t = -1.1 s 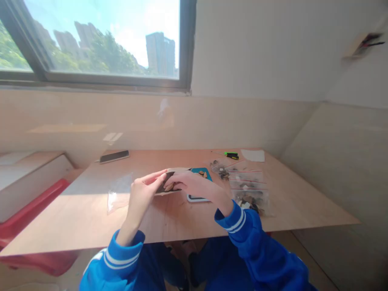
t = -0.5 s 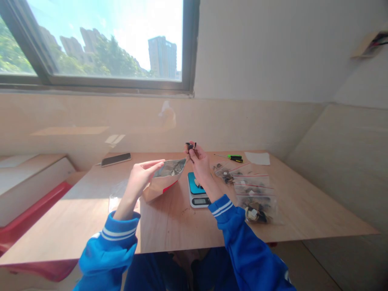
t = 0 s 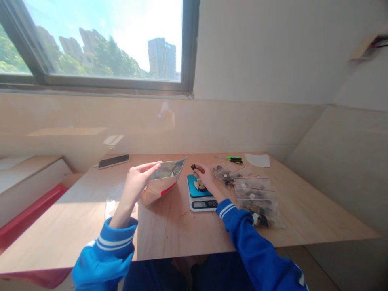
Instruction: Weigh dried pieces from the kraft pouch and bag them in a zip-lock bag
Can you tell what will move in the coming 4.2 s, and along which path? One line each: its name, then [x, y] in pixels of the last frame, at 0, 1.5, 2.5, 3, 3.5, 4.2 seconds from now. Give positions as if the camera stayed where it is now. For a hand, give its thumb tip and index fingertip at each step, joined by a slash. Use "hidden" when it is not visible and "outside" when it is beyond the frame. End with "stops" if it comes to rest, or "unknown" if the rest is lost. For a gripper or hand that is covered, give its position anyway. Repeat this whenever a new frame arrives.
kraft paper pouch with red label: [161, 182] [161, 184] [165, 187] [166, 193] [169, 190] [166, 187]
bunch of dried brown pieces: [196, 170] [201, 184] stops
left hand: [162, 165]/[161, 163] [161, 169]/[162, 166] [174, 187]/[175, 182] [180, 198]/[180, 191] [168, 185]/[170, 180] [163, 179]/[164, 175]
right hand: [193, 168]/[193, 165] [206, 170]/[199, 167] unknown

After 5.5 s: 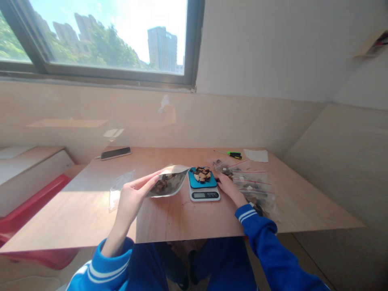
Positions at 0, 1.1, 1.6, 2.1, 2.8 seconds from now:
left hand: [159, 178]/[159, 173] [170, 199]/[169, 191] [169, 196]/[169, 189] [167, 191]/[167, 185] [154, 175]/[153, 171]

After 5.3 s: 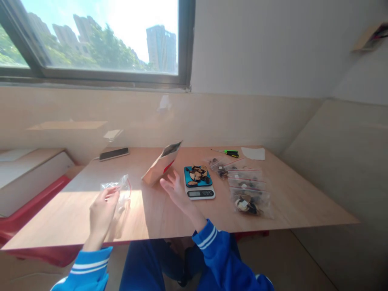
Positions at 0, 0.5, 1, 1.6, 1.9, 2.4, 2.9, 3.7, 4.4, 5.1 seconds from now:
clear zip-lock bag: [118, 192] [112, 191] [148, 202] [167, 193] [174, 194] [175, 196] [176, 194] stops
left hand: [119, 192]/[119, 190] [112, 195]/[110, 190] [150, 199]/[149, 195] [161, 190]/[156, 194] [166, 187]/[163, 187] [166, 189]/[163, 189] unknown
right hand: [163, 179]/[174, 168] [151, 169]/[159, 160] [162, 188]/[164, 184] [197, 179]/[199, 171] [190, 186]/[193, 172] [194, 181]/[191, 178] [199, 176]/[197, 176] [192, 172]/[192, 166] [197, 173]/[196, 170] [197, 178]/[196, 171]

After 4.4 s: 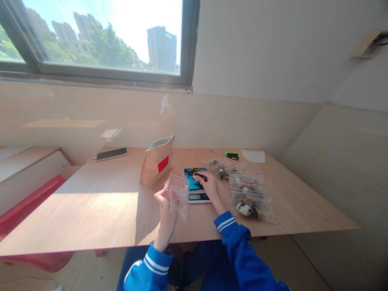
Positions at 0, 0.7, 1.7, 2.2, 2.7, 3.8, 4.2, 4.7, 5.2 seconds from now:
bunch of dried brown pieces: [198, 176] [198, 177] [196, 169] [197, 175] [200, 174] [195, 176] [195, 164] [175, 198] [177, 198]
right hand: [198, 175]/[196, 172] [197, 181]/[195, 173] [196, 168]/[196, 162] [195, 176]/[194, 169] [200, 173]/[199, 169] [197, 177]/[193, 174] [195, 168]/[193, 163] [198, 174]/[196, 171] [192, 171]/[191, 167]

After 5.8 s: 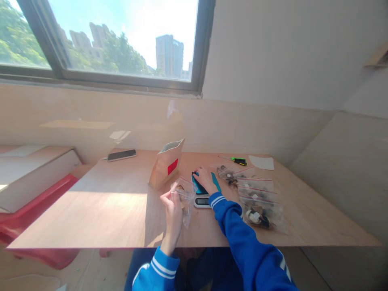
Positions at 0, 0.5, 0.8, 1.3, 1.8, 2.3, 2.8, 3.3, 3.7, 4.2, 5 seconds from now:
clear zip-lock bag: [184, 200] [182, 200] [184, 201] [195, 211] [197, 217] [196, 217] [197, 216] [200, 217] [199, 212] [203, 224] [204, 227]
bunch of dried brown pieces: [183, 203] [182, 204] [184, 206] [193, 218] [192, 223] [188, 220] [192, 219] [193, 221] [196, 216] [204, 231] [203, 232]
left hand: [174, 191]/[173, 190] [172, 192]/[171, 193] [173, 195]/[172, 194] [175, 201]/[172, 194] [176, 202]/[176, 198] [173, 208]/[171, 204] [175, 209]/[173, 208] [178, 207]/[175, 207] [192, 200]/[191, 200] [199, 214]/[197, 213] [199, 214]/[199, 212]
right hand: [193, 174]/[192, 174] [195, 174]/[191, 173] [197, 193]/[198, 183] [208, 204]/[205, 202] [218, 212]/[211, 208] [222, 212]/[211, 207] [224, 203]/[219, 202] [227, 208]/[223, 204] [200, 202]/[198, 202] [205, 212]/[202, 212] [208, 213]/[204, 214]

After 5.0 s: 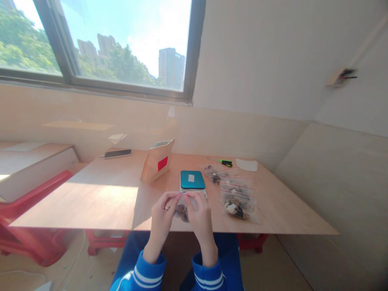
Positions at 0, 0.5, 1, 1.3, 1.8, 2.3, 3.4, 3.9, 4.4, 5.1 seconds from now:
clear zip-lock bag: [182, 208] [181, 207] [181, 209] [179, 208] [177, 209] [177, 210] [176, 202] [180, 204] stops
left hand: [179, 198]/[180, 197] [179, 198]/[180, 198] [180, 199]/[180, 200] [175, 197]/[174, 196] [174, 199]/[174, 201] [174, 200]/[176, 200] [149, 192]/[149, 191] [161, 194]/[164, 193] [159, 194]/[160, 193] [158, 195]/[157, 194]
right hand: [187, 197]/[184, 198] [186, 194]/[183, 198] [184, 197]/[182, 200] [181, 198]/[180, 196] [180, 198]/[179, 198] [182, 198]/[180, 201] [195, 198]/[194, 196] [200, 194]/[198, 195] stops

